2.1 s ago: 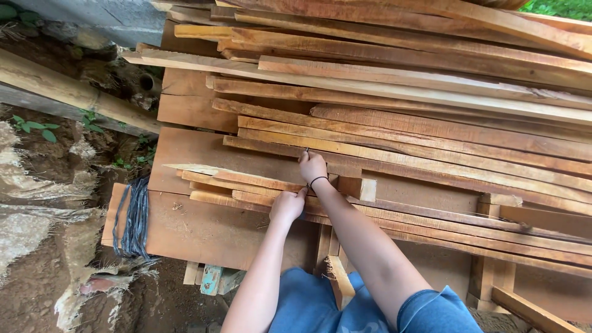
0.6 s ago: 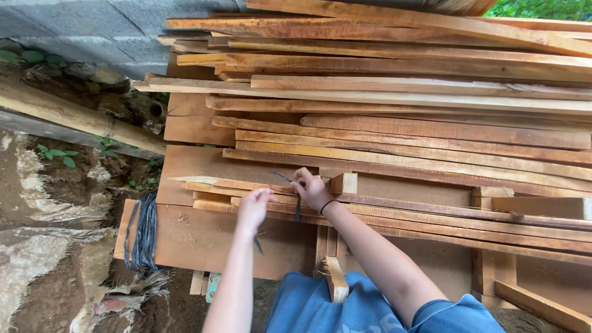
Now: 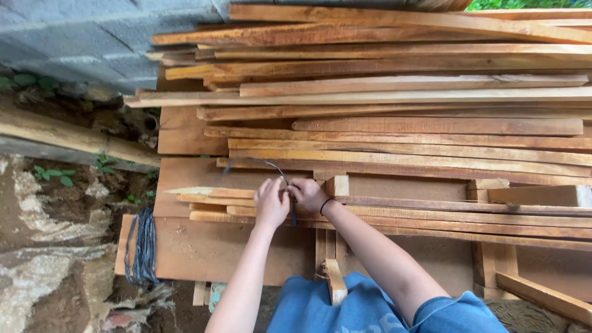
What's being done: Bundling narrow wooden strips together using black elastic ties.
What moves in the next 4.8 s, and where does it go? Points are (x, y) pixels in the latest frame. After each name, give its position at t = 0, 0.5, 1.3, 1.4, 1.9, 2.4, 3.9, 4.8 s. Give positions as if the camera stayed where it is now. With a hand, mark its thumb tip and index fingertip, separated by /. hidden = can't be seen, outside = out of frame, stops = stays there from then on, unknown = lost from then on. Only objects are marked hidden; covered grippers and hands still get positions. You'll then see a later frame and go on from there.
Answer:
black elastic tie: (289, 190) (291, 191) (290, 193) (291, 191) (292, 191) (292, 191) (279, 200) (279, 200)
left hand: (286, 196)/(282, 180) (287, 197)/(280, 188) (289, 190)/(288, 190) (289, 190)/(290, 190) (279, 184)/(279, 185) (281, 180)/(281, 179) (128, 261)/(127, 258) (121, 256)/(112, 254)
right hand: (288, 186)/(291, 194) (291, 185)/(291, 192) (292, 188)/(292, 189) (289, 195)/(294, 193) (300, 194)/(305, 198) (303, 189)/(298, 190) (212, 257)/(211, 243) (157, 246)/(164, 235)

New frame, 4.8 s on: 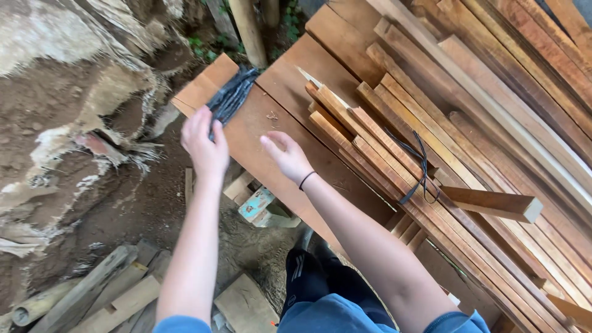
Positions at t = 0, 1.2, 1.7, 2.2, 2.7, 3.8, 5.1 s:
black elastic tie: (220, 106) (549, 293) (487, 332) (437, 283) hidden (465, 255) (500, 309)
left hand: (217, 122)/(212, 112) (568, 256)/(556, 259) (493, 263)/(469, 242) (495, 266)/(482, 252) (500, 287)/(479, 273) (491, 285)/(479, 283) (536, 320)/(507, 316)
right hand: (263, 142)/(266, 135) (551, 324)/(532, 312) outside (439, 300)/(429, 298) (416, 290)/(411, 289) (423, 292)/(419, 288) (481, 315)/(470, 309)

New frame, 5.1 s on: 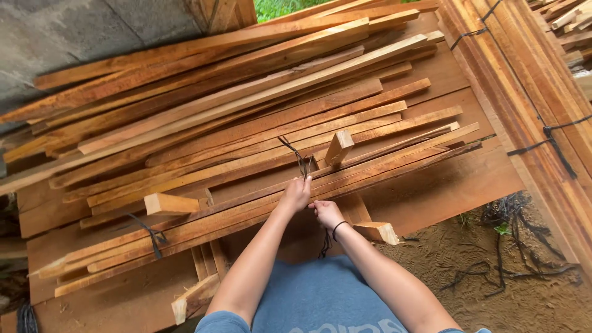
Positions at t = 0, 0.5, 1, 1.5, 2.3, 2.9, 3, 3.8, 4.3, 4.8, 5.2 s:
black elastic tie: (308, 190) (295, 174) (296, 175) (297, 172) (287, 161) (294, 159) (294, 163) (297, 164) (298, 172) (299, 166) (301, 166)
left hand: (309, 177)/(306, 192) (293, 165)/(301, 180) (291, 170)/(300, 181) (290, 160)/(296, 175) (287, 164)/(287, 169) (287, 157)/(290, 150) (282, 167)/(287, 163) (294, 165)/(295, 164) (293, 165)/(294, 166) (287, 159)/(288, 159) (299, 158)/(303, 165)
right hand: (317, 201)/(310, 206) (314, 189)/(308, 198) (305, 175)/(294, 170) (302, 198)/(301, 194) (292, 161)/(288, 162) (288, 161)/(292, 174) (290, 160)/(293, 172) (294, 163)/(294, 157) (301, 173)/(298, 173) (301, 163)/(298, 161) (304, 160)/(302, 158)

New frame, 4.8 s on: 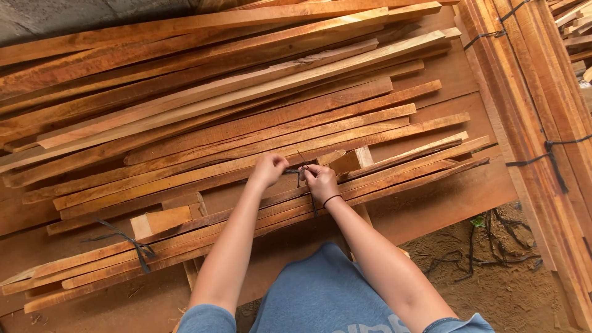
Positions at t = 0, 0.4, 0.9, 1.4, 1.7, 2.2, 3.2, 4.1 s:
black elastic tie: (302, 172) (303, 170) (301, 164) (297, 175) (300, 176) (292, 179) (310, 176) (312, 182)
left hand: (289, 164)/(288, 163) (300, 162)/(303, 168) (294, 152)/(300, 159) (284, 152)/(290, 157) (283, 156)/(290, 161) (272, 157)/(280, 163) (301, 185)/(303, 181) (306, 185)/(307, 184)
right hand: (305, 171)/(300, 168) (307, 166)/(304, 162) (304, 167)/(300, 175) (307, 198)/(305, 201) (306, 185)/(301, 191) (301, 184)/(302, 184) (308, 179)/(307, 182) (312, 182)/(310, 181)

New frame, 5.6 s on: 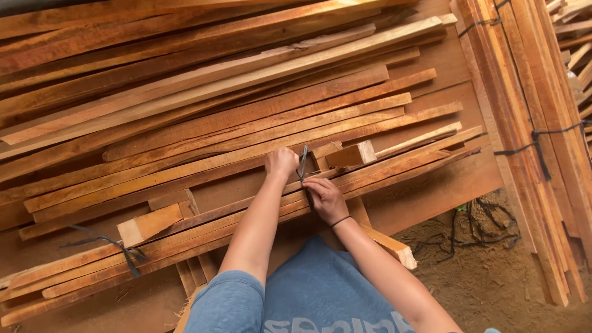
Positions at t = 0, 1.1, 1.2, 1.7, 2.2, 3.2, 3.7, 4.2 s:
bundle of narrow wooden strips: (282, 203) (282, 203) (282, 203) (282, 203) (282, 203) (259, 214) (254, 219) (266, 237)
black elastic tie: (128, 253) (128, 253) (128, 253) (128, 253) (128, 253) (128, 252) (129, 258) (144, 292)
black elastic tie: (302, 176) (306, 170) (302, 170) (299, 171) (299, 175) (311, 202) (313, 184) (338, 209)
left hand: (290, 159)/(289, 164) (304, 170)/(300, 168) (301, 168)/(296, 167) (296, 164)/(292, 166) (294, 162)/(291, 164) (252, 210)/(241, 197) (236, 245)/(220, 244) (230, 247)/(234, 245)
right hand: (308, 190)/(302, 188) (303, 191)/(307, 192) (304, 192)/(306, 194) (305, 192)/(305, 194) (301, 200)/(308, 200) (261, 217)/(275, 195) (262, 223)/(274, 192) (285, 246)/(284, 214)

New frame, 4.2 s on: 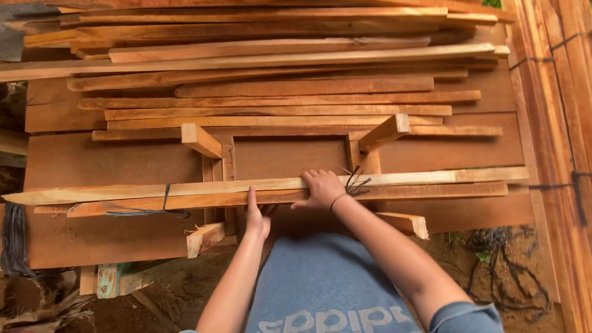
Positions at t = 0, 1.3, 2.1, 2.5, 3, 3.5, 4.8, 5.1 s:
bundle of narrow wooden strips: (282, 192) (264, 192) (262, 176) (272, 175) (282, 192) (288, 199) (288, 199) (271, 182)
black elastic tie: (166, 205) (155, 205) (164, 177) (168, 180) (168, 196) (172, 205) (173, 202) (155, 183)
black elastic tie: (354, 185) (335, 180) (327, 161) (332, 170) (338, 180) hidden (337, 181) (338, 162)
left hand: (251, 184)/(251, 195) (243, 190)/(254, 195) (242, 171)/(253, 175) (247, 174)/(260, 180) (253, 201)/(254, 211) (261, 191)/(270, 203) (260, 192)/(274, 197) (251, 175)/(262, 182)
right hand: (297, 207)/(303, 180) (292, 211)/(288, 171) (278, 184)/(282, 156) (280, 182)/(297, 166) (291, 204)/(301, 172) (288, 212)/(298, 190) (291, 219)/(295, 181) (294, 204)/(288, 162)

